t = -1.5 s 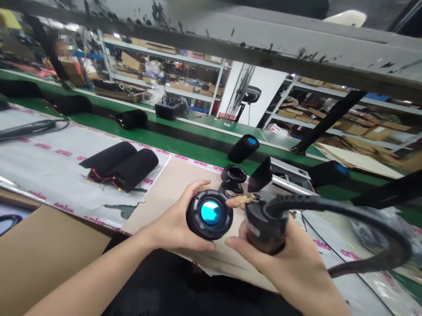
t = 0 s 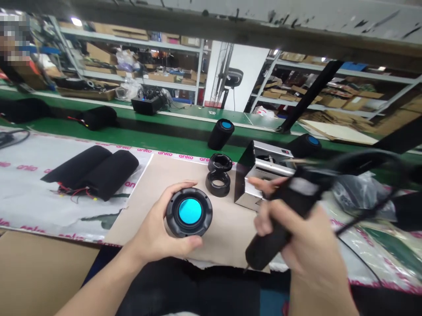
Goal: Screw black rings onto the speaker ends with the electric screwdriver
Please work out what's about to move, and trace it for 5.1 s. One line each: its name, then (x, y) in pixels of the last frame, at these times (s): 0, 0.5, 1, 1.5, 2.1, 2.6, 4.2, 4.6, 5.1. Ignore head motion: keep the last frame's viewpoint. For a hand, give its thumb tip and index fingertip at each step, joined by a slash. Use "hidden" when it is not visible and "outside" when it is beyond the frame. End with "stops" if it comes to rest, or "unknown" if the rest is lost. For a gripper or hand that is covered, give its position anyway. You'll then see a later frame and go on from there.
black electric screwdriver: (285, 215) (347, 235) outside (350, 144) (419, 164) (271, 226) (268, 226) (269, 224) (294, 230)
black cylindrical speaker with blue end: (189, 213) (205, 200) (235, 207) (240, 208) (237, 204) (237, 206) (237, 208) stops
black plastic ring: (189, 212) (202, 197) (234, 206) (239, 207) (237, 203) (236, 205) (234, 207) stops
left hand: (203, 238)/(192, 186) (215, 210)/(203, 176) (245, 231)/(239, 187) (252, 235)/(243, 188) (251, 229)/(243, 185) (250, 232)/(245, 188) (247, 236)/(248, 187) (249, 235)/(243, 187) (247, 242)/(243, 192)
right hand: (263, 198)/(270, 185) (309, 219)/(317, 214) (366, 152)/(380, 161) (337, 136)/(314, 155) outside/(400, 136) (239, 231)/(248, 210) (233, 228)/(249, 214) (234, 230)/(250, 213) (259, 225)/(265, 208)

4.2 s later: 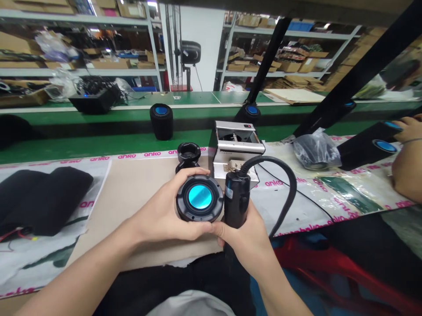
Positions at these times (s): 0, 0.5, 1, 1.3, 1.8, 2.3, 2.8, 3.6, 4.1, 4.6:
black electric screwdriver: (235, 206) (236, 205) (254, 207) (255, 198) hidden hidden (284, 114) hidden hidden hidden
black cylindrical speaker with blue end: (200, 200) (200, 199) (200, 203) (201, 204) (203, 203) (199, 203) (193, 204) (200, 202) (197, 202) (200, 220)
left hand: (212, 227)/(209, 174) (215, 224)/(205, 175) (212, 233)/(205, 181) (210, 234)/(205, 180) (211, 233)/(205, 183) (210, 234)/(204, 181) (209, 228)/(201, 179) (213, 221)/(205, 176) (214, 222)/(207, 183) (211, 221)/(206, 207)
right hand: (200, 221)/(219, 198) (200, 224)/(221, 197) (219, 214)/(231, 190) unknown

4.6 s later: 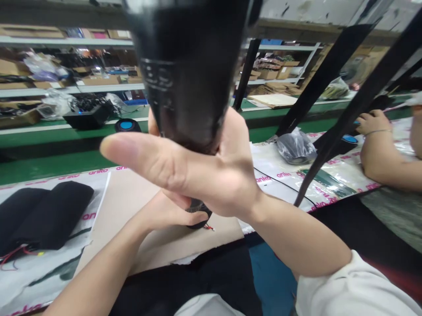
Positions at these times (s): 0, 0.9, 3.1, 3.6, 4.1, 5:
black electric screwdriver: hidden (255, 119) hidden hidden (272, 97) (178, 157)
black cylindrical speaker with blue end: (199, 216) (192, 200) (148, 147) stops
black cylindrical speaker with blue end: (127, 128) (127, 128) (127, 128) (127, 128) (120, 137) (106, 212)
left hand: (208, 214)/(203, 204) (207, 218)/(197, 177) (156, 145)/(145, 139) (129, 122)/(105, 111) (118, 136)/(97, 122) (140, 225)/(115, 184)

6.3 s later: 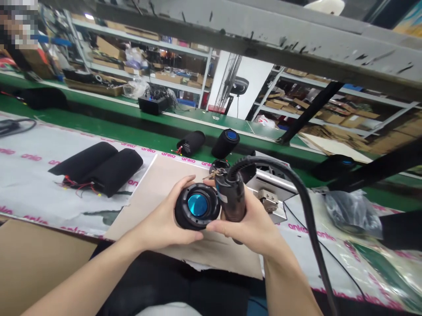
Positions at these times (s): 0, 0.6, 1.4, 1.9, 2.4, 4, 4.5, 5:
black electric screwdriver: (231, 197) (241, 200) (224, 202) (294, 193) (388, 178) (403, 168) (391, 166) (384, 164)
black cylindrical speaker with blue end: (197, 207) (198, 208) (196, 208) (195, 208) (233, 220) (238, 217) stops
black plastic ring: (200, 205) (202, 205) (197, 205) (196, 206) (238, 219) (243, 215) stops
left hand: (205, 237)/(194, 176) (200, 239)/(201, 183) (203, 241)/(201, 182) (208, 230)/(198, 183) (245, 238)/(235, 195) (253, 236)/(244, 195) stops
right hand: (204, 228)/(211, 181) (208, 227)/(212, 183) (206, 228)/(205, 194) (256, 187)/(263, 175) (396, 163)/(341, 173) unknown

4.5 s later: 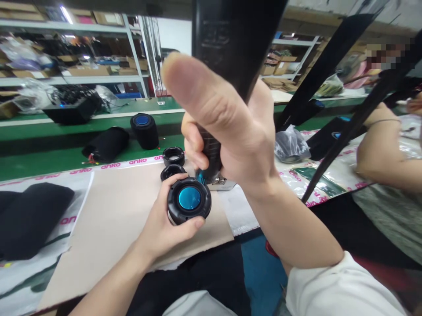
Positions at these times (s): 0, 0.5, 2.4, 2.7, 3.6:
black electric screwdriver: (259, 94) (266, 95) hidden (277, 92) (245, 83)
black cylindrical speaker with blue end: (189, 201) (189, 202) (186, 219) (189, 203) (189, 203)
black plastic ring: (189, 199) (189, 200) (186, 210) (189, 200) (190, 201)

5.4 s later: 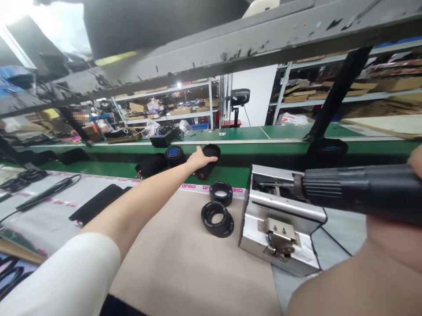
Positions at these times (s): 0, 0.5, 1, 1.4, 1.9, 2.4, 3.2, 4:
black electric screwdriver: hidden hidden (299, 162) (203, 176) (214, 208) (243, 284) (232, 305) (254, 298)
black cylindrical speaker with blue end: (206, 162) (183, 177) stops
black cylindrical speaker with blue end: (175, 157) (175, 157) (166, 186) (149, 233) (144, 238) (141, 233) (146, 240) (157, 256)
black plastic ring: (217, 219) (217, 219) (217, 219) (217, 219) (209, 219) (216, 290) (219, 289) (207, 261)

